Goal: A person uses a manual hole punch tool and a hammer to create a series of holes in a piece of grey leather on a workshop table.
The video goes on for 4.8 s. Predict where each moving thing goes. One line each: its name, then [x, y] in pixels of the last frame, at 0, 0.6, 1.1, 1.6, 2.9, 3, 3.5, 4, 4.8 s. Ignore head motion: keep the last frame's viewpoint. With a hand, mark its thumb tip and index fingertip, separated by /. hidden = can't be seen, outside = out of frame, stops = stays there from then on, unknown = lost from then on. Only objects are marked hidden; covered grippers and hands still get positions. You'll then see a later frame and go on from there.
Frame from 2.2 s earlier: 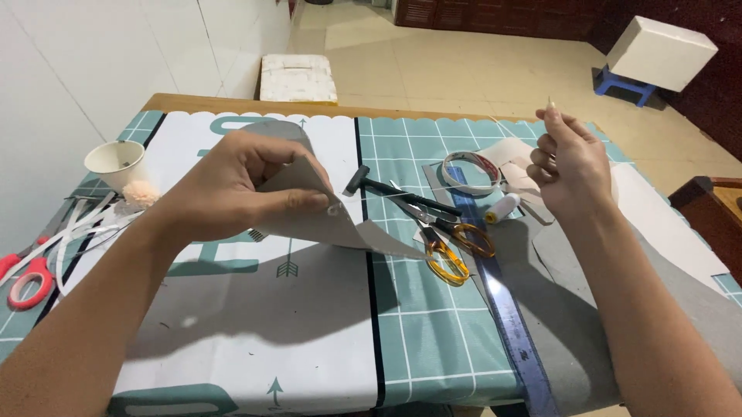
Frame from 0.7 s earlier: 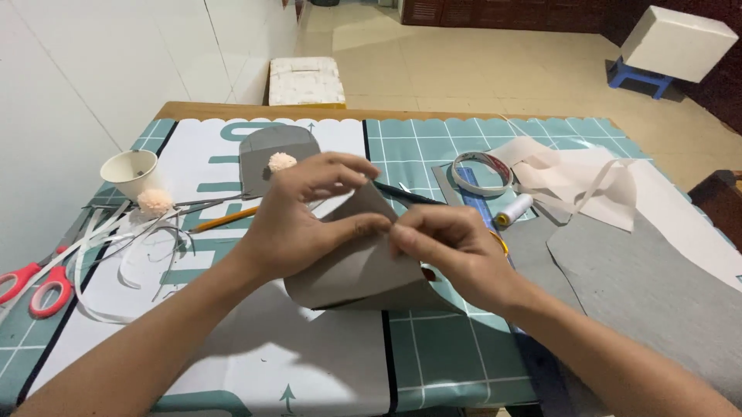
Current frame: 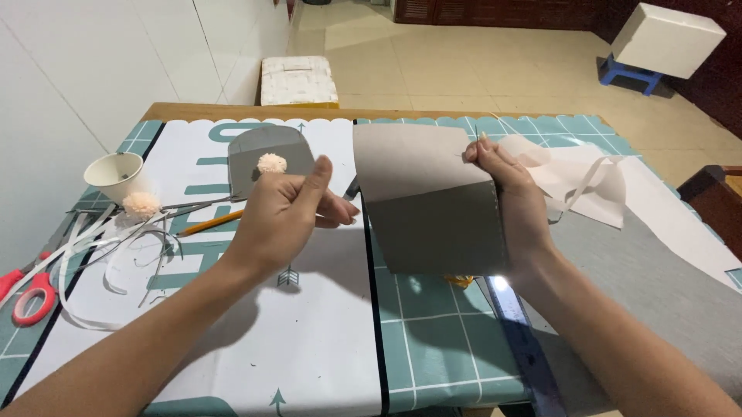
grey stitched leather piece: [429, 203] [404, 198] [399, 206] [394, 206] [369, 259] [363, 269] [357, 284] [324, 235] [304, 223]
sewing needle with white thread: [477, 137] [443, 162] [438, 170] [442, 174] [410, 185] [408, 193] [391, 210] [435, 188] [365, 289]
left hand: [330, 161]/[353, 216] [351, 197]/[330, 144] [345, 179]/[342, 150] [351, 213]/[346, 165] [362, 224]/[389, 217] [351, 232]/[382, 207] [366, 215]/[365, 233] [316, 180]/[317, 172] [299, 149]/[290, 165]
right hand: [481, 141]/[471, 160] [460, 139]/[455, 166] [452, 154]/[445, 174] [459, 151]/[449, 180] [424, 183]/[425, 214] [419, 188]/[421, 221] [400, 208]/[403, 239] [437, 190]/[452, 199] [369, 290]/[384, 307]

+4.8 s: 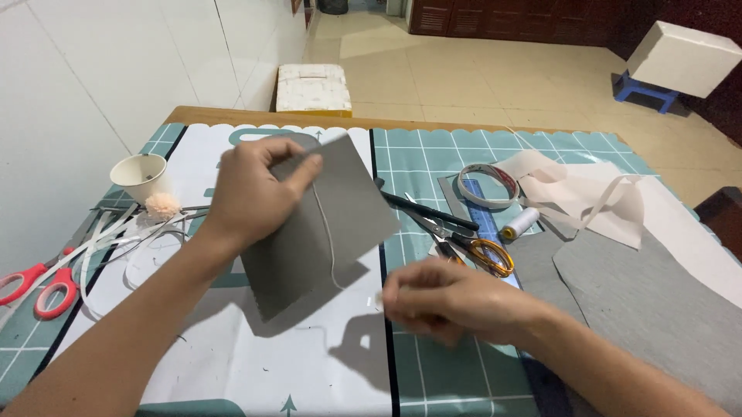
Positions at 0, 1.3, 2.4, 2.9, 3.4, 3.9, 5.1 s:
grey stitched leather piece: [319, 232] [332, 257] [330, 232] [365, 291] [369, 305] [367, 303] [359, 287]
sewing needle with white thread: [378, 301] [501, 179] [456, 197] [413, 212] [405, 230] [403, 231] [397, 222]
left hand: [318, 159]/[308, 174] [346, 192]/[337, 200] [328, 173]/[332, 169] [384, 222]/[381, 224] [387, 231]/[380, 234] [387, 233]/[383, 234] [374, 235]/[377, 225]
right hand: [382, 303]/[397, 321] [538, 159]/[543, 163] [475, 184]/[455, 162] [427, 222]/[429, 247] [420, 236]/[414, 260] [417, 241]/[411, 263] [405, 225]/[403, 255]

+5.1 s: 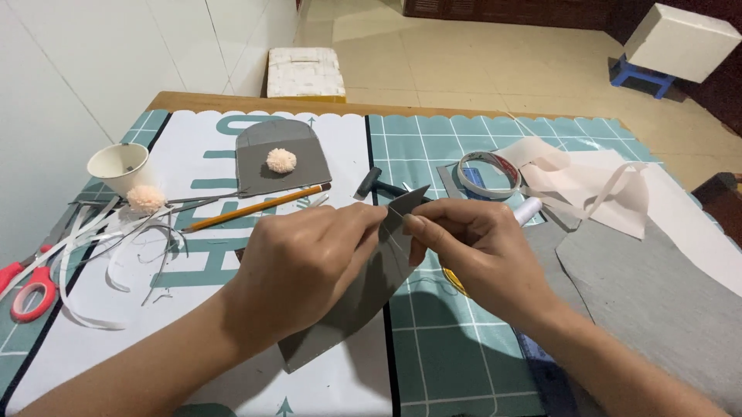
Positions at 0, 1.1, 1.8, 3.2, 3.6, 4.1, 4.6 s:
grey stitched leather piece: [359, 284] [362, 287] [339, 296] [327, 301] [340, 308] [345, 312] [348, 311]
sewing needle with white thread: [399, 214] [398, 208] [572, 97] [457, 174] [398, 229] [397, 236] [396, 236]
left hand: [374, 229]/[377, 218] [383, 228]/[399, 225] [374, 228]/[375, 224] [361, 234]/[362, 236] [375, 236]/[372, 244] [380, 239]/[374, 250] [386, 241]/[376, 248]
right hand: [408, 218]/[404, 250] [407, 214]/[398, 224] [570, 96]/[569, 117] [465, 177]/[456, 177] [410, 232]/[412, 250] [410, 238]/[417, 266] [409, 238]/[416, 264]

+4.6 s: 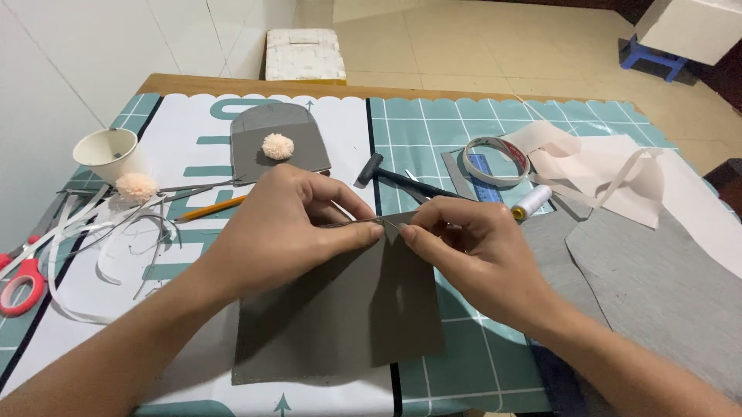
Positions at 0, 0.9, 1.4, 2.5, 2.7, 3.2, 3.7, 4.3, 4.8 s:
grey stitched leather piece: [342, 303] [376, 297] [361, 282] [376, 255] [375, 255] [377, 255] [378, 257] [391, 185] [407, 183]
sewing needle with white thread: [393, 225] [391, 213] [405, 215] [417, 200] [419, 201] [420, 200] [420, 203] [415, 192] [416, 197]
left hand: [382, 230]/[372, 238] [385, 227]/[380, 229] [372, 212]/[375, 212] [392, 219]/[391, 208] [394, 219]/[391, 213] [398, 217]/[387, 226] [398, 217]/[388, 225] [382, 227]/[399, 201] [390, 220]/[407, 208]
right hand: [407, 227]/[414, 255] [400, 214]/[399, 231] [414, 217]/[420, 244] [425, 204]/[435, 233] [427, 206]/[432, 231] [428, 207]/[441, 237] [427, 205]/[427, 228] [426, 204]/[430, 232] [441, 185]/[408, 218]

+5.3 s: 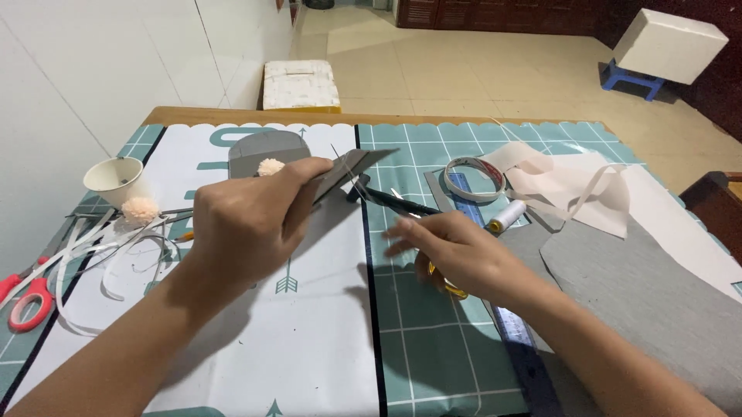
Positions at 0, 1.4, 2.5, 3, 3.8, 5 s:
grey stitched leather piece: [342, 171] [355, 245] [339, 270] [387, 227] [311, 235] [349, 304]
sewing needle with white thread: [344, 166] [524, 134] hidden hidden [500, 131] [380, 221]
left hand: [316, 173]/[325, 172] [312, 241]/[340, 250] [335, 243]/[358, 255] [396, 231]/[389, 215] [330, 177]/[330, 177] [366, 244]/[355, 243]
right hand: [396, 224]/[379, 243] [531, 128]/[525, 138] [471, 152]/[469, 154] [410, 206]/[410, 218] [510, 133]/[495, 126] [392, 220]/[390, 225]

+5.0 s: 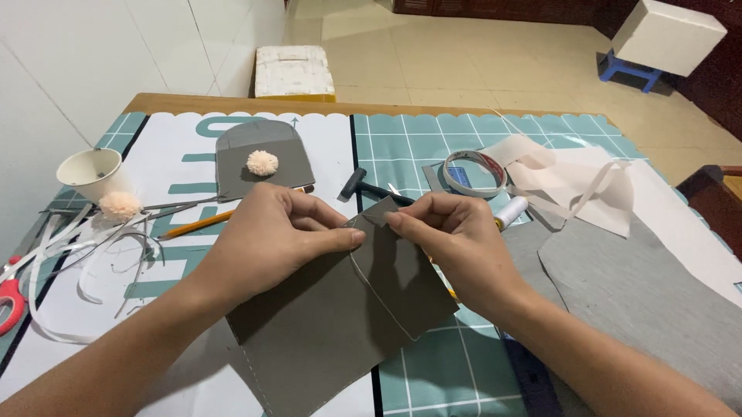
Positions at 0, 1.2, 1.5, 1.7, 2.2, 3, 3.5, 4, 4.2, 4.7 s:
grey stitched leather piece: [342, 307] [339, 308] [339, 309] [339, 312] [339, 312] [340, 310] [341, 310] [348, 309] [351, 310] [359, 302]
left hand: [360, 243]/[350, 241] [363, 236]/[350, 239] [364, 237]/[350, 239] [364, 237]/[350, 238] [358, 231]/[356, 235] [361, 231]/[355, 231] [364, 230]/[355, 229] [351, 225]/[361, 231] [358, 224]/[366, 229] [361, 226]/[367, 219]
right hand: [389, 217]/[386, 222] [387, 219]/[393, 237] [387, 217]/[393, 233] [388, 217]/[393, 234] [387, 225]/[393, 243] [390, 216]/[398, 233] [388, 217]/[399, 234] [382, 219]/[387, 236] [380, 221]/[386, 234] [382, 208]/[373, 217]

